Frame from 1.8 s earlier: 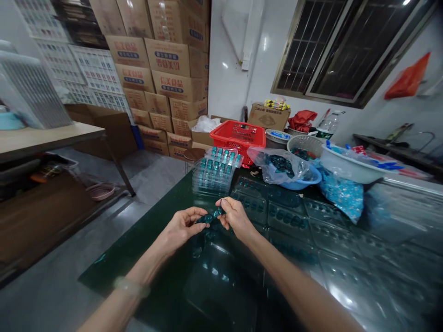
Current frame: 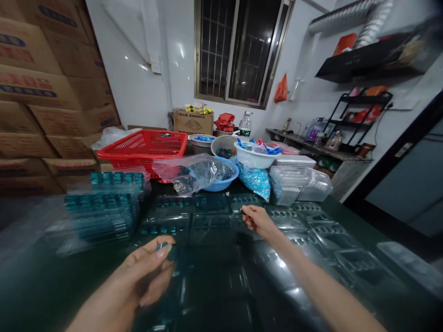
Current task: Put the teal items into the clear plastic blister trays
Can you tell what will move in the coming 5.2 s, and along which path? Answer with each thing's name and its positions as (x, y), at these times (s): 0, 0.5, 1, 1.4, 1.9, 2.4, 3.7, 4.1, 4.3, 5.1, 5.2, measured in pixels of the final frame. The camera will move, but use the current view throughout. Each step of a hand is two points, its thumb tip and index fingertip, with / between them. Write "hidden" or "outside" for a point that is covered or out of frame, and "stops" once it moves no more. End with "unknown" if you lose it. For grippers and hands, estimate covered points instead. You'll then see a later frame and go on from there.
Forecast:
handful of teal plastic pieces: (163, 249) (155, 248) (160, 266) (164, 265) (168, 265) (171, 264) (183, 269) (187, 271) stops
small teal plastic piece: (244, 213) (241, 196) (228, 214) (202, 255) (231, 211) (234, 198) hidden hidden hidden hidden hidden
left hand: (167, 247)/(175, 245) (158, 246)/(166, 247) (173, 245)/(177, 254) (199, 256)/(197, 271) (193, 262)/(195, 269) (179, 252)/(184, 256) (200, 262)/(197, 268) (203, 273)/(207, 262) (201, 276)/(206, 263) stops
right hand: (243, 207)/(242, 211) (242, 195)/(239, 193) (230, 218)/(226, 211) (207, 261)/(197, 252) (230, 215)/(227, 209) (234, 198)/(235, 195) (204, 270)/(201, 265) (208, 275)/(204, 271) (208, 279)/(206, 276) (211, 279)/(205, 273) (210, 278)/(206, 277)

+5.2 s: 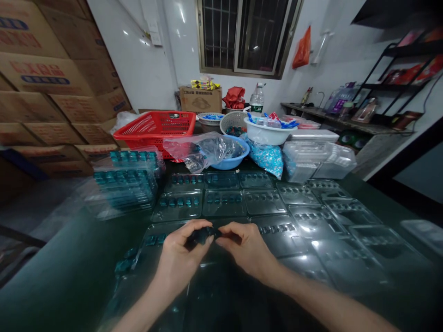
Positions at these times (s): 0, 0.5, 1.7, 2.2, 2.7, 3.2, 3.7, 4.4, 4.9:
handful of teal plastic pieces: (199, 236) (199, 235) (198, 235) (204, 247) (209, 246) (218, 231) (214, 221) (196, 226) (195, 222)
small teal plastic piece: hidden hidden hidden (229, 251) (227, 243) (232, 233) (249, 186) (248, 175) hidden
left hand: (212, 237)/(213, 226) (213, 235)/(212, 227) (204, 232)/(208, 235) (223, 249)/(222, 251) (228, 249)/(224, 250) (229, 226)/(226, 235) (221, 211)/(225, 221) (202, 214)/(201, 230) (204, 217)/(205, 218)
right hand: (220, 241)/(216, 240) (218, 239)/(223, 241) (234, 264)/(237, 266) (233, 250)/(233, 256) (229, 238)/(232, 248) (239, 237)/(233, 231) (249, 184)/(247, 184) (247, 172)/(250, 173) (229, 194)/(227, 185)

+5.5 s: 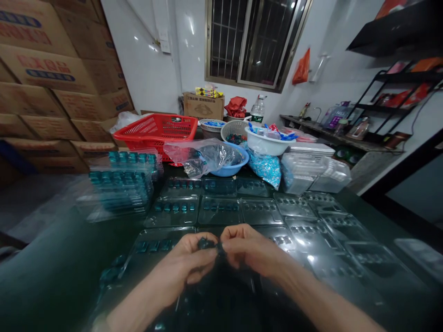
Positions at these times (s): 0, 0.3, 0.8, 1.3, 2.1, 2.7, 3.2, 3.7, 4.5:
handful of teal plastic pieces: (206, 244) (205, 246) (211, 252) (207, 251) (201, 238) (193, 227) (195, 227) (197, 227) (198, 249)
small teal plastic piece: (220, 248) (222, 249) (227, 258) (226, 255) (244, 228) (257, 180) (252, 183) (250, 184) hidden
left hand: (220, 248)/(218, 250) (220, 253)/(222, 253) (228, 257)/(226, 264) (224, 255)/(225, 259) (212, 229)/(216, 239) (202, 223)/(206, 234) (205, 219)/(209, 231) (208, 221)/(210, 229) (204, 228)/(212, 236)
right hand: (225, 247)/(227, 250) (230, 255)/(228, 243) (232, 272)/(229, 250) (231, 259)/(233, 241) (249, 227)/(246, 222) (256, 177)/(256, 175) (251, 181)/(251, 179) (250, 182)/(251, 179) (213, 239)/(207, 235)

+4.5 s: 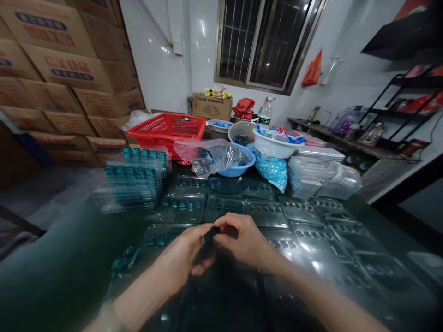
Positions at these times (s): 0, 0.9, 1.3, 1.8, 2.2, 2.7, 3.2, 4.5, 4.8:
handful of teal plastic pieces: (206, 244) (208, 247) (211, 252) (208, 256) (212, 262) (215, 274) (224, 256) (195, 218) (191, 225)
small teal plastic piece: hidden hidden (226, 256) (229, 265) (228, 253) (231, 251) (236, 245) hidden hidden
left hand: (212, 225)/(219, 234) (223, 250)/(231, 241) (226, 259)/(232, 255) (219, 262)/(219, 263) (221, 242)/(226, 239) (226, 249)/(227, 265) (234, 232)/(235, 253) (194, 199)/(207, 202) (191, 205)/(203, 207)
right hand: (220, 236)/(214, 232) (227, 246)/(228, 250) (232, 261)/(232, 255) (244, 270)/(242, 261) (237, 256)/(239, 249) (233, 249)/(237, 244) (242, 251)/(239, 246) (233, 215)/(230, 203) (211, 249)/(210, 246)

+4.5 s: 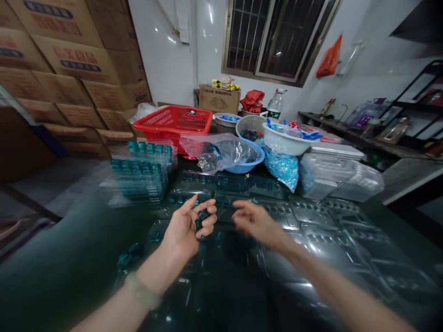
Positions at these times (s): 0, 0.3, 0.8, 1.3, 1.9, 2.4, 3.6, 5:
handful of teal plastic pieces: (202, 218) (198, 226) (206, 245) (208, 261) (216, 251) (221, 248) (223, 255) (243, 261)
small teal plastic piece: hidden hidden hidden (222, 240) (233, 241) (234, 250) (242, 245) (256, 244)
left hand: (201, 198)/(214, 201) (198, 204)/(211, 206) (205, 227)/(213, 223) (219, 235)/(229, 232) (231, 246)/(233, 242) (231, 247)/(232, 232) (236, 253)/(234, 250) (251, 239)/(252, 251)
right hand: (241, 215)/(238, 202) (219, 253)/(217, 248) (227, 256)/(221, 247) (230, 247)/(224, 239) (239, 240)/(235, 244) (238, 248)/(231, 248) (244, 243)/(239, 242) (259, 254)/(254, 241)

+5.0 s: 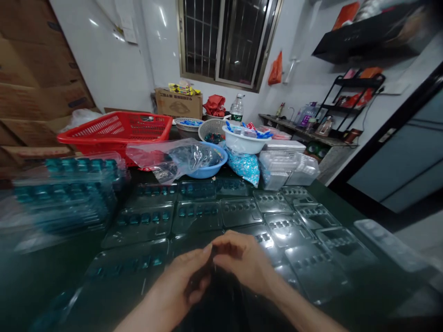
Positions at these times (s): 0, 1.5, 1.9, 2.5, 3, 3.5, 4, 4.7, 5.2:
handful of teal plastic pieces: (201, 274) (175, 248) (174, 251) (172, 249) (172, 264) hidden hidden outside outside
small teal plastic piece: (214, 251) (244, 185) (243, 184) (241, 183) hidden hidden hidden hidden hidden
small teal plastic piece: hidden hidden hidden hidden (188, 241) (182, 278) outside outside outside
left hand: (209, 248)/(212, 260) (186, 232)/(187, 230) (182, 236)/(182, 235) (183, 231)/(188, 231) (182, 239)/(185, 245) (181, 286)/(190, 283) (168, 330)/outside outside (174, 325)/outside
right hand: (216, 261)/(211, 249) (243, 184)/(244, 182) unknown

